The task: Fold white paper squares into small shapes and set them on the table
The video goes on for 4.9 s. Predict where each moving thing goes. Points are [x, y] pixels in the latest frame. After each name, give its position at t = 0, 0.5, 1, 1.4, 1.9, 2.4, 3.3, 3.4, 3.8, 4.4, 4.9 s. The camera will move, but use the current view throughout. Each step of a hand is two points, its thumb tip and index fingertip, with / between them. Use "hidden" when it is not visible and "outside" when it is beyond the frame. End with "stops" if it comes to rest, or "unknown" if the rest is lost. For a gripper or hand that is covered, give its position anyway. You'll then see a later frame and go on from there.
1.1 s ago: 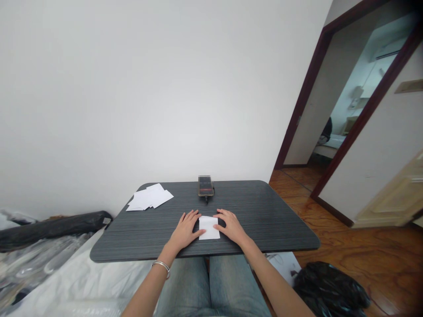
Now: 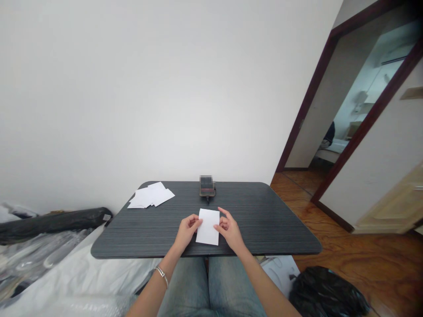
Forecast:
white paper sheet: [208, 226] [209, 227] [211, 227] [212, 226] [211, 227] [211, 225] [209, 220] [209, 217] [210, 219] stops
right hand: [215, 225]/[218, 208] [217, 222]/[217, 226] [218, 221]/[218, 226] [219, 221]/[221, 226] [219, 221]/[218, 225] [218, 222]/[217, 225] [216, 227]/[214, 223] [216, 227]/[214, 226] [217, 223]/[218, 227] [217, 223]/[221, 221] [216, 223]/[218, 225]

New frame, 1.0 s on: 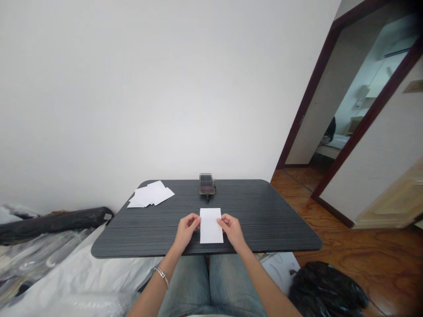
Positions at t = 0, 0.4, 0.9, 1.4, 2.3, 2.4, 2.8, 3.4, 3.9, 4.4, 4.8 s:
white paper sheet: [211, 225] [212, 225] [211, 225] [211, 223] [209, 219] [209, 216] [210, 218] stops
left hand: [202, 218]/[201, 223] [201, 217]/[203, 222] [201, 218]/[202, 224] [202, 223]/[205, 216] [203, 225]/[206, 223] [205, 225]/[206, 224] [206, 225]/[200, 229] [206, 225]/[205, 215] [205, 223]/[204, 215] [207, 224]/[208, 224] [207, 224]/[209, 224]

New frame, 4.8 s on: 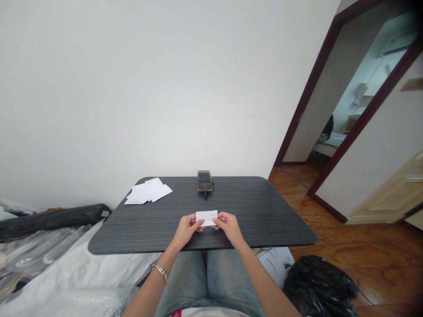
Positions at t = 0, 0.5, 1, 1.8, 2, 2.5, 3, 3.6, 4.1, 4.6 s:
left hand: [205, 221]/[206, 221] [204, 220]/[206, 220] [208, 224]/[207, 229] [208, 225]/[209, 229] [209, 225]/[209, 229] [203, 218]/[201, 225] [205, 221]/[207, 224] [207, 223]/[209, 225] [203, 218]/[204, 220] [200, 216]/[202, 217]
right hand: [213, 219]/[214, 221] [212, 219]/[213, 226] [211, 220]/[211, 227] [211, 220]/[212, 226] [212, 219]/[213, 226] [215, 215]/[216, 223] [213, 218]/[215, 225] [207, 225]/[208, 230] [213, 219]/[213, 223] [215, 215]/[214, 219]

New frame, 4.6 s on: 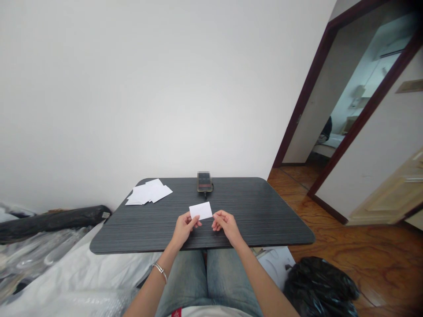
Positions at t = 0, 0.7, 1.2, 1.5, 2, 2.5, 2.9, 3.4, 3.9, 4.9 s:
white paper sheet: [201, 211] [203, 218] [208, 213] [209, 212] [206, 216] [208, 219] stops
left hand: [200, 216]/[201, 217] [206, 226]/[206, 231] [203, 221]/[201, 225] [201, 218]/[200, 222] [203, 219]/[204, 218] [207, 225]/[206, 229] [205, 222]/[201, 226] [203, 219]/[201, 223] [204, 220]/[201, 226] [203, 222]/[205, 219]
right hand: [214, 215]/[213, 219] [209, 223]/[211, 228] [212, 219]/[214, 225] [214, 216]/[215, 223] [211, 221]/[214, 227] [215, 215]/[216, 221] [209, 221]/[212, 224] [211, 220]/[213, 225] stops

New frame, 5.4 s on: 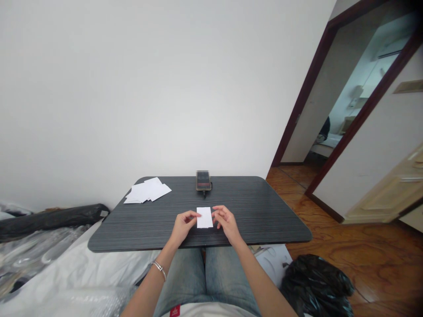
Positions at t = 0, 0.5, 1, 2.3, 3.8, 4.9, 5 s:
right hand: [215, 214]/[213, 209] [210, 221]/[208, 219] [210, 221]/[209, 219] [210, 219]/[212, 223] [210, 218]/[214, 223] [210, 217]/[211, 220] [210, 218]/[211, 220]

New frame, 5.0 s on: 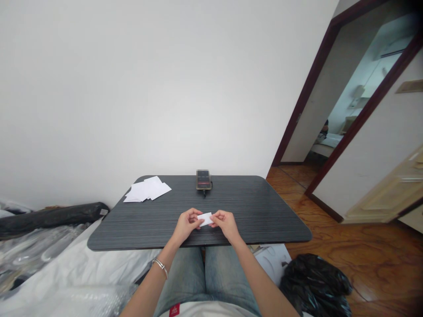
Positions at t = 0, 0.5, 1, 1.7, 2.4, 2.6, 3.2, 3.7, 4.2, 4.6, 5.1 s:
left hand: [205, 221]/[202, 216] [206, 220]/[203, 225] [206, 221]/[203, 225] [206, 220]/[203, 224] [208, 223]/[209, 225] [208, 222]/[209, 224] [202, 215]/[204, 217] [206, 221]/[204, 227] [204, 219]/[203, 223] stops

